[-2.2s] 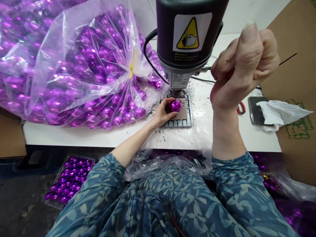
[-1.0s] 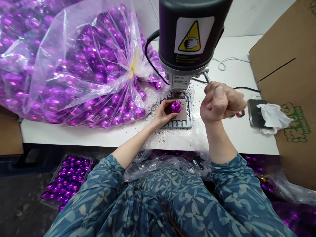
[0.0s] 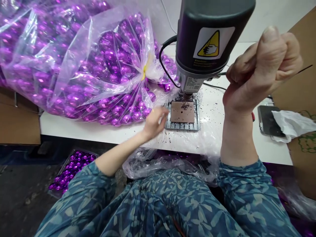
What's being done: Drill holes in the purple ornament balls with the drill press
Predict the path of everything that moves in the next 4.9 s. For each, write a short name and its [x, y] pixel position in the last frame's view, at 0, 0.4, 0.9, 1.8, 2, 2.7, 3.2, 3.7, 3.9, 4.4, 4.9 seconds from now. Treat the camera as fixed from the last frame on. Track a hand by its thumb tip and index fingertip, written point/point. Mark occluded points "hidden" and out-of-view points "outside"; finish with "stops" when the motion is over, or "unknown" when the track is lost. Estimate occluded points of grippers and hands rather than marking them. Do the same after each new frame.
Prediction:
purple ornament ball: [167, 87] [166, 83] [168, 95] [181, 105] [184, 107] [184, 110] [184, 109] [184, 109] [184, 110] [184, 137] hidden
drill press feed lever: [224, 74] [224, 73] [224, 74] [225, 75] [225, 76] [223, 78] [220, 79] [220, 81] [219, 83] [224, 73] [223, 74]
left hand: [164, 116]/[172, 113] [169, 93]/[172, 83] [165, 91]/[168, 88] [180, 107]/[179, 97] [182, 111]/[180, 100] [185, 116]/[181, 104] [186, 116]/[181, 105] [186, 116]/[182, 104] [186, 116]/[181, 105] [185, 146]/[187, 133] [174, 164]/[176, 154]
right hand: [284, 29]/[249, 70] [275, 32]/[248, 71] [283, 35]/[246, 71] [276, 42]/[247, 73] [275, 39]/[246, 73] [270, 54]/[243, 85] [248, 77]/[237, 100] [235, 90]/[226, 106] [231, 96]/[223, 109] [292, 18]/[257, 59] [286, 18]/[255, 59]

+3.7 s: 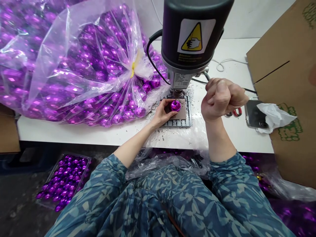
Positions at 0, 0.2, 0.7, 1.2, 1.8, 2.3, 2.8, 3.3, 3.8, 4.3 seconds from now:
purple ornament ball: [175, 106] [175, 106] [175, 133] hidden hidden hidden hidden hidden hidden hidden
purple ornament ball: [147, 86] [147, 86] [147, 86] [147, 86] [145, 84] [149, 95] [162, 110] [166, 106] [172, 104] [175, 107]
drill press feed lever: [207, 76] [207, 78] [210, 68] [209, 68] [209, 67] [208, 69] [205, 74] [207, 72] stops
left hand: [178, 112]/[173, 101] [178, 113]/[173, 102] [178, 142]/[179, 130] [168, 160]/[170, 151] [148, 93]/[152, 85] [146, 90]/[150, 89] [159, 101]/[162, 97] [167, 102]/[166, 96] [174, 108]/[172, 96] [177, 113]/[175, 100]
right hand: [221, 85]/[215, 101] [217, 90]/[212, 104] [268, 10]/[240, 53] [263, 9]/[238, 53] [262, 14]/[237, 59] [260, 14]/[235, 57] [245, 23]/[232, 54] [242, 23]/[224, 57] [240, 32]/[220, 58] [244, 29]/[226, 61]

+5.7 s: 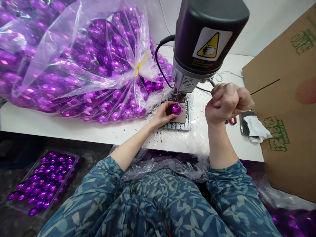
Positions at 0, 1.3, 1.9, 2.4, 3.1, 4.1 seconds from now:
purple ornament ball: [176, 109] [163, 156] hidden hidden hidden hidden
purple ornament ball: [149, 86] [149, 86] [149, 85] [167, 102] [177, 109] [176, 108]
drill press feed lever: [212, 82] [217, 75] [217, 75] [216, 75] [217, 77] [212, 82]
left hand: [177, 116]/[175, 104] [168, 147]/[171, 144] [155, 90]/[150, 81] [168, 103]/[165, 97] [177, 116]/[176, 104] [179, 114]/[175, 105]
right hand: [229, 87]/[221, 103] [262, 20]/[243, 67] [267, 22]/[242, 70] [279, 32]/[243, 70] [281, 36]/[248, 72] [230, 88]/[220, 104]

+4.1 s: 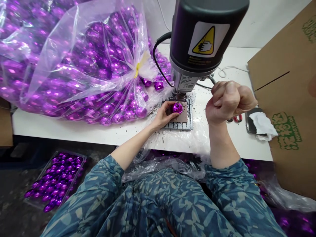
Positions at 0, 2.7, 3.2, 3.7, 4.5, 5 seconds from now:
purple ornament ball: [159, 85] [158, 84] [156, 101] [173, 107] [179, 108] [178, 108]
drill press feed lever: [212, 80] [217, 74] [217, 75] [219, 77] [217, 76] [213, 79]
left hand: [180, 113]/[176, 104] [162, 88]/[163, 81] [152, 93]/[157, 92] [174, 110]/[170, 101] [179, 115]/[176, 103] [179, 115]/[176, 103]
right hand: [231, 85]/[222, 102] [281, 30]/[240, 71] [282, 31]/[242, 71] [296, 40]/[241, 73] [268, 47]/[237, 78] [237, 79]/[223, 99]

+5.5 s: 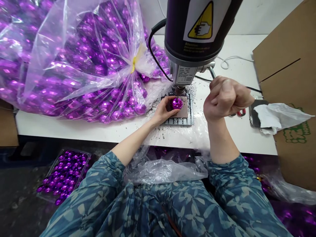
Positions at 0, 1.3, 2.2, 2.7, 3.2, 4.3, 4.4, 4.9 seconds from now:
purple ornament ball: hidden [146, 76] [174, 100] [176, 103] [176, 104] [177, 104] [176, 104] [164, 160]
drill press feed lever: [212, 72] [217, 61] [217, 64] [217, 63] [216, 65] [213, 69] [215, 65] [217, 59]
left hand: [179, 110]/[175, 98] [150, 82]/[151, 75] [175, 105]/[171, 96] [178, 109]/[174, 97] [179, 109]/[175, 98] [180, 109]/[175, 98] [179, 109]/[174, 99] [163, 103]/[164, 104]
right hand: [229, 80]/[218, 98] outside/[244, 53] [301, 3]/[247, 56] [278, 5]/[243, 54] [268, 27]/[235, 70] [240, 66]/[223, 93] [269, 25]/[233, 72] outside/[248, 43]

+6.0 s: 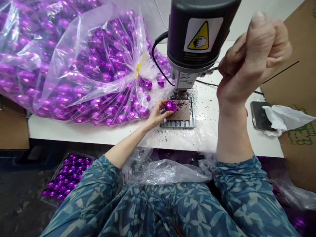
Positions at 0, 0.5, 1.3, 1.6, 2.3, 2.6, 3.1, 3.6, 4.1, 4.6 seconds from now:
purple ornament ball: [171, 107] [178, 106] [179, 107] [179, 106] [175, 117] [171, 159] hidden hidden hidden hidden
purple ornament ball: [160, 82] [160, 82] [160, 82] [160, 82] [160, 82] [160, 82] [158, 80] [155, 84] [169, 103] [177, 104]
drill press feed lever: [215, 69] [216, 70] [212, 74] [212, 76] [215, 67] [217, 67] [216, 66] [216, 67] [215, 69] [216, 70]
left hand: [174, 112]/[170, 102] [180, 113]/[176, 102] [181, 114]/[178, 102] [180, 114]/[177, 102] [180, 125]/[178, 114] [170, 147]/[177, 143] [161, 83]/[160, 78] [156, 80]/[155, 74] [169, 101]/[166, 98] [178, 108]/[173, 100]
right hand: [279, 18]/[244, 57] [272, 23]/[240, 62] [239, 68]/[226, 93] [227, 81]/[221, 96] outside/[244, 44] outside/[251, 46] outside/[250, 52] [288, 4]/[245, 54] [280, 10]/[249, 52] [274, 17]/[244, 53]

